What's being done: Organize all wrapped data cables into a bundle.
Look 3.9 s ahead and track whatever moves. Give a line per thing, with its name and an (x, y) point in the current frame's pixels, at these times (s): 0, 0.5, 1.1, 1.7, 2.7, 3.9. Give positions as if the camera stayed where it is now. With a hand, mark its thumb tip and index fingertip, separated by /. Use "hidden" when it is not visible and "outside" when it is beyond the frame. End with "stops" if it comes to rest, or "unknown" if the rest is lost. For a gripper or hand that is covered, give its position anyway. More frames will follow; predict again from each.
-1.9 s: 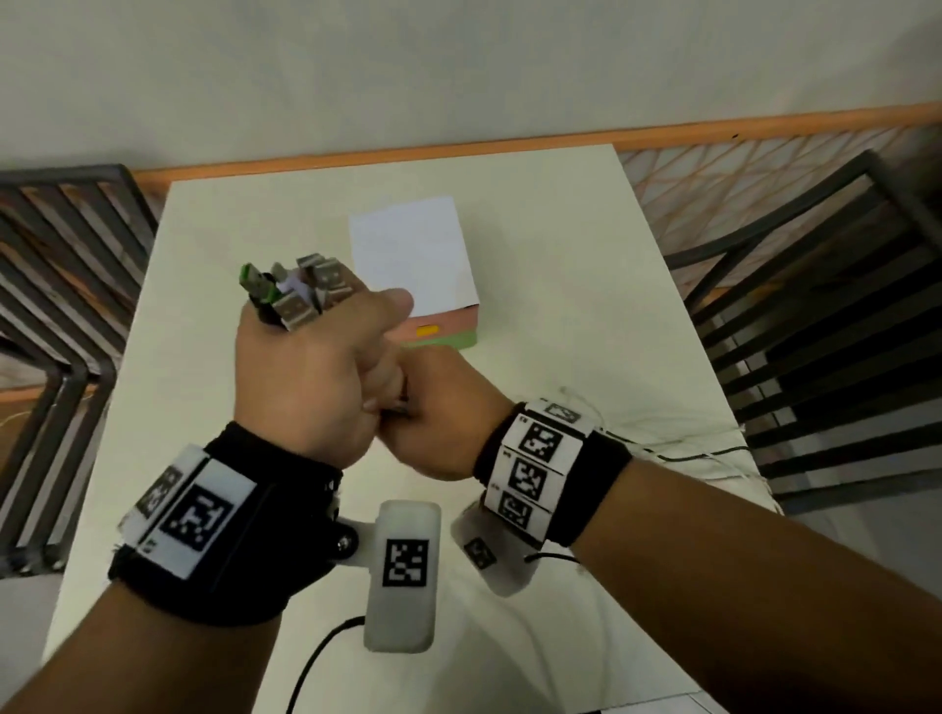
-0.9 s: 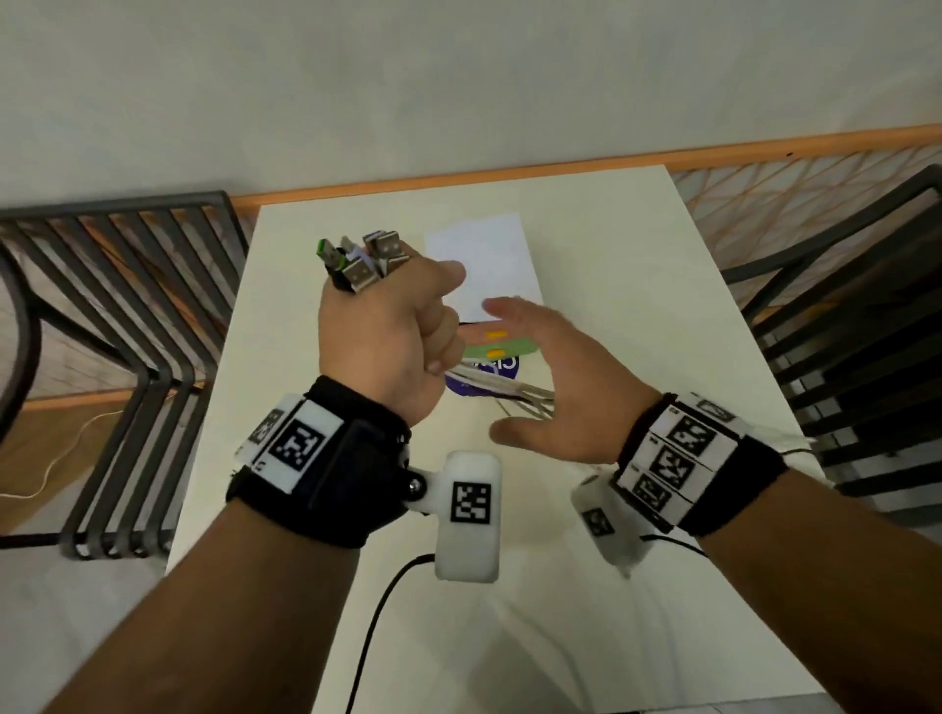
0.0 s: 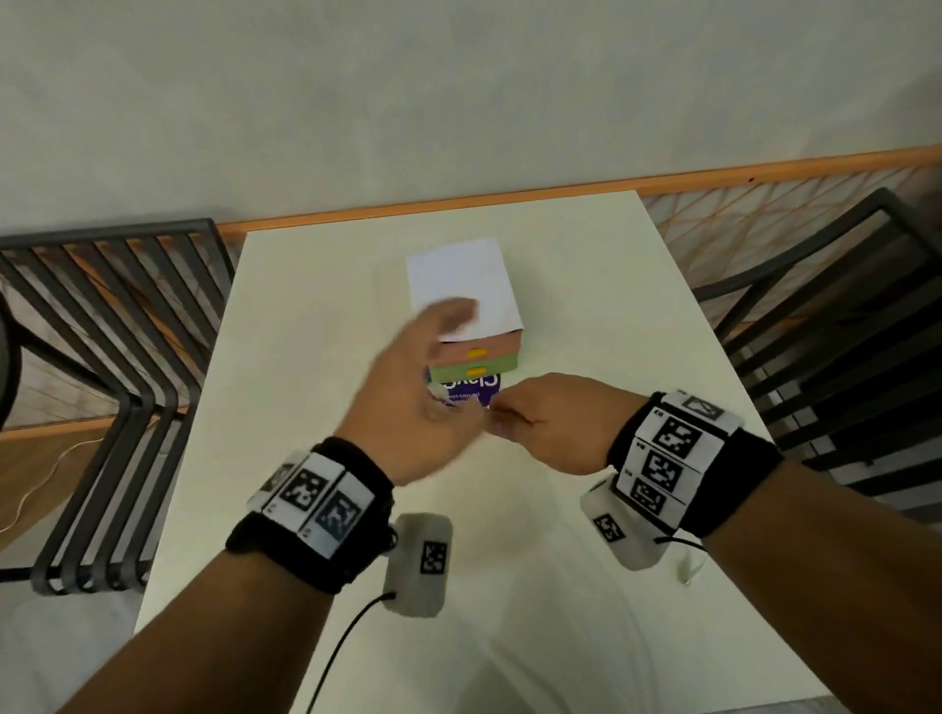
bundle of white and black data cables: (471, 402) (518, 407) (494, 332) (520, 409) (512, 372) (475, 336)
left hand: (474, 398)/(473, 316) (552, 440)/(514, 450) (536, 334)/(552, 316) (555, 355)/(527, 416) (515, 294)/(600, 333) (532, 349)/(490, 286)
right hand: (483, 414)/(512, 440) (548, 387)/(549, 402) (527, 400)/(529, 420) (535, 422)/(540, 440) (572, 291)/(559, 385) (498, 415)/(495, 442)

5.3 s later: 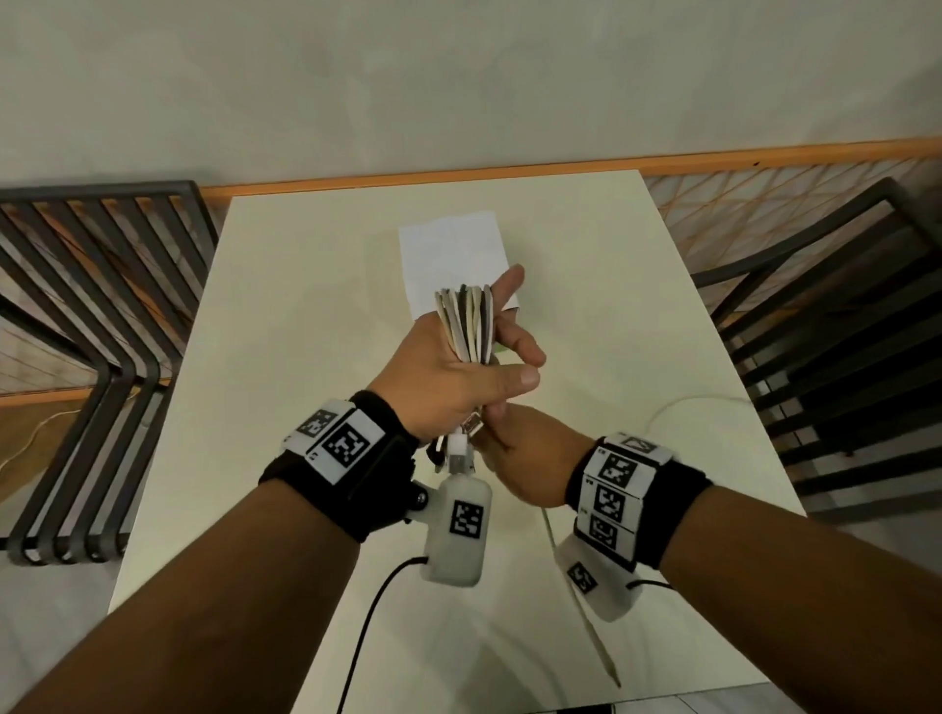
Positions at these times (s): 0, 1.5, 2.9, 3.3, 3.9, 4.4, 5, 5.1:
bundle of white and black data cables: (469, 331) (470, 351) (489, 382) (492, 401) (492, 389) (522, 382) (558, 399) (570, 394)
left hand: (539, 373)/(546, 318) (502, 375)/(533, 303) (516, 424)/(510, 427) (518, 448)/(534, 446) (519, 399)/(542, 390) (527, 357)/(531, 372) (559, 362)/(554, 390) (582, 368)/(570, 398)
right hand: (472, 427)/(475, 454) (496, 367)/(478, 389) (514, 389)/(502, 379) (502, 375)/(507, 371) (508, 293)/(511, 393) (507, 288)/(539, 348) (555, 312)/(555, 372) (570, 308)/(572, 367)

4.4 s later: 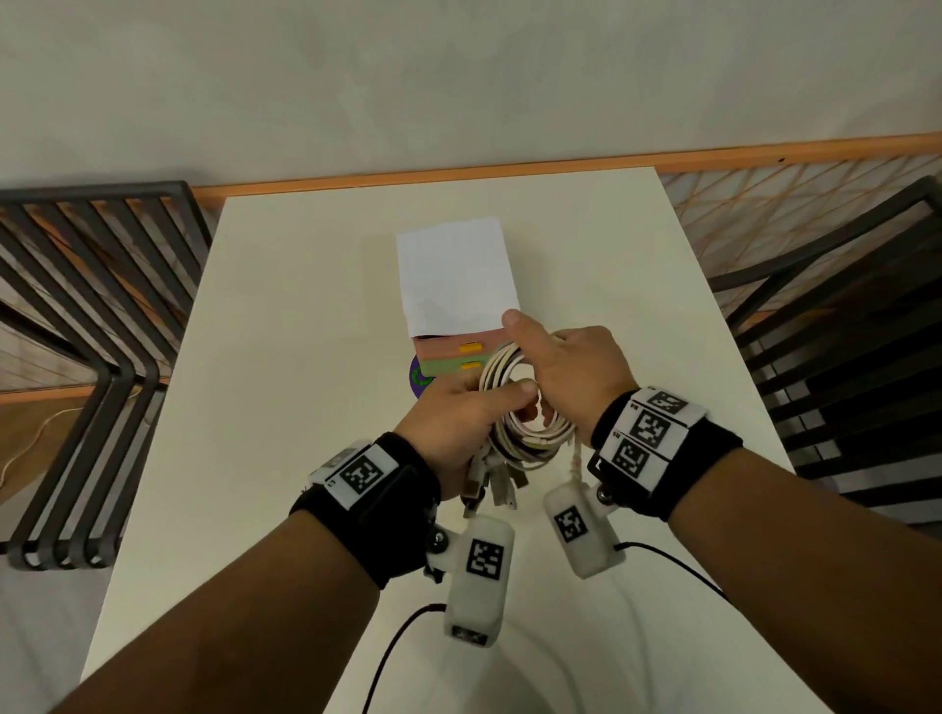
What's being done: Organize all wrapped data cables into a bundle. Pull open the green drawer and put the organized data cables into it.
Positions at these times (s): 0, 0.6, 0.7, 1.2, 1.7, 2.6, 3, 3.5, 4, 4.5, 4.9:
bundle of white and black data cables: (524, 415) (564, 431) (577, 425) (634, 398) (613, 380) (582, 393) (581, 403) (496, 430) (472, 400) (463, 392) (459, 389)
green drawer with yellow handle: (459, 367) (459, 367) (459, 367) (459, 367) (469, 360) (498, 382) (495, 403) (451, 399) stops
left hand: (530, 389)/(535, 404) (566, 393)/(559, 421) (590, 401)/(577, 430) (499, 405)/(506, 415) (468, 371)/(473, 369) (515, 389)/(490, 369) (504, 405)/(496, 395) (474, 405)/(499, 432) (459, 376)/(455, 403) (440, 375)/(430, 393) (483, 405)/(460, 402)
right hand: (508, 313)/(544, 375) (562, 336)/(561, 398) (578, 331)/(580, 393) (639, 302)/(669, 370) (632, 292)/(649, 358) (603, 305)/(622, 369) (593, 317)/(613, 375) (509, 343)/(503, 395) (491, 357)/(494, 369) (477, 378)/(485, 377) (481, 359)/(488, 378)

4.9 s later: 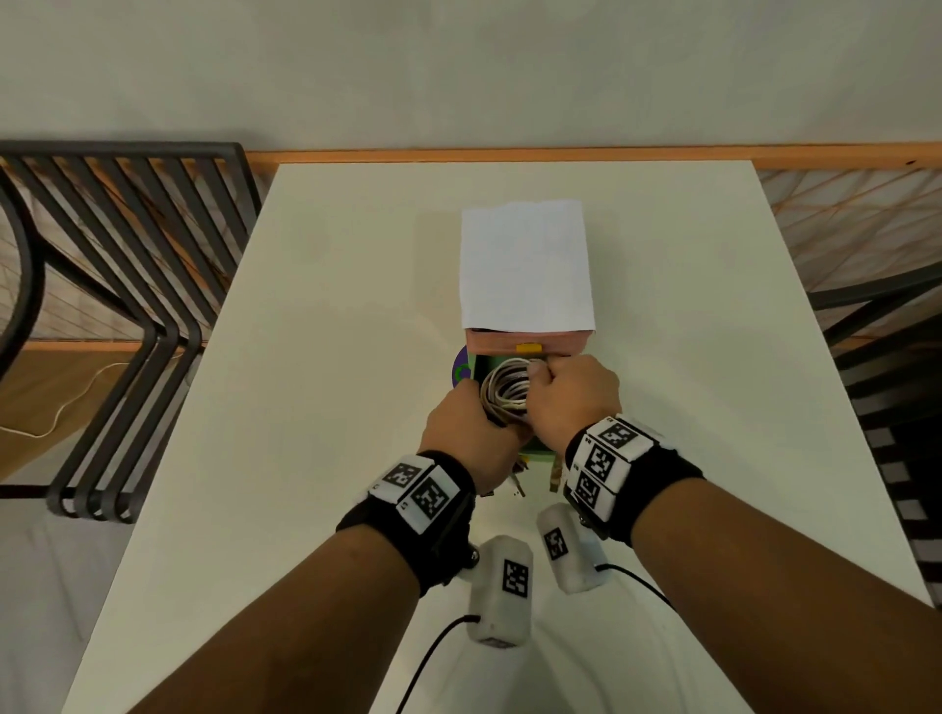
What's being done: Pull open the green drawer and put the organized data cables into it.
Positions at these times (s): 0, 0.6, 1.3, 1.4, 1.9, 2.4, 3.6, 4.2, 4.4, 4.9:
bundle of white and black data cables: (509, 395) (510, 384) (514, 383) (514, 383) (515, 383) (521, 381) stops
green drawer with yellow handle: (530, 446) (530, 446) (530, 446) (530, 446) (530, 446) (530, 446) (530, 446) (530, 446) (530, 446) (526, 393)
left hand: (536, 417)/(509, 410) (507, 410)/(493, 410) (498, 408)/(494, 414) (500, 403)/(493, 419) (520, 424)/(508, 431) (529, 442)/(526, 438) (507, 434)/(509, 411) (530, 415)/(511, 412) (525, 415)/(509, 422) (514, 485)/(533, 419)
right hand: (537, 363)/(542, 385) (501, 402)/(535, 376) (527, 418)/(532, 390) (527, 409)/(532, 388) (537, 401)/(536, 392) (546, 394)/(542, 384) (549, 440)/(522, 435) (559, 430)/(540, 434) (573, 394)/(573, 368) (566, 417)/(555, 377)

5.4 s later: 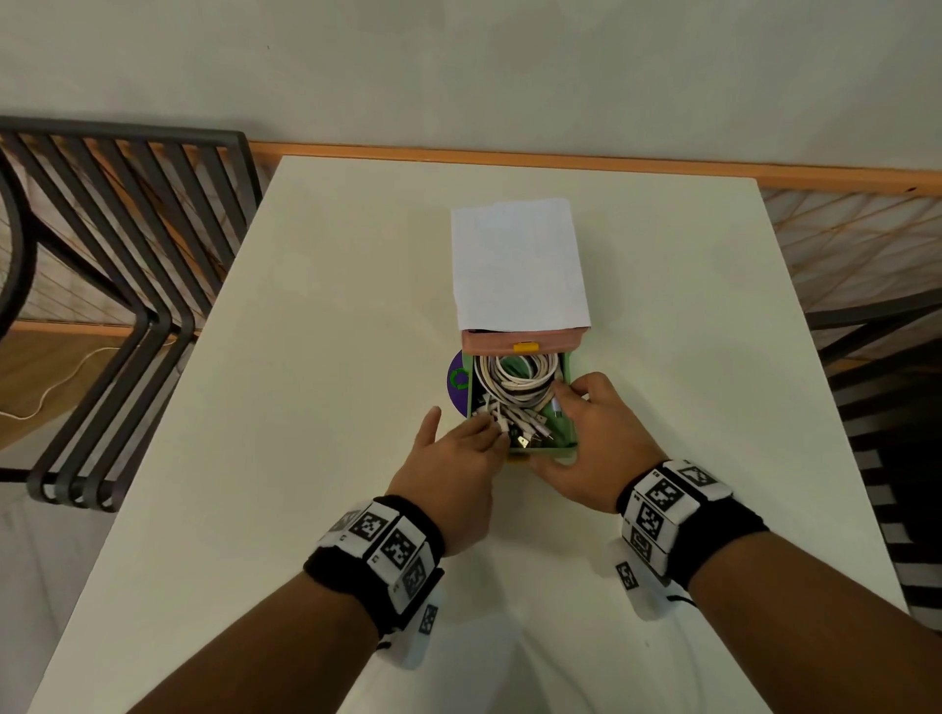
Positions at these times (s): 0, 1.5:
left hand: (483, 480)/(508, 421) (497, 425)/(472, 341)
right hand: (526, 461)/(550, 388) (528, 425)/(550, 336)

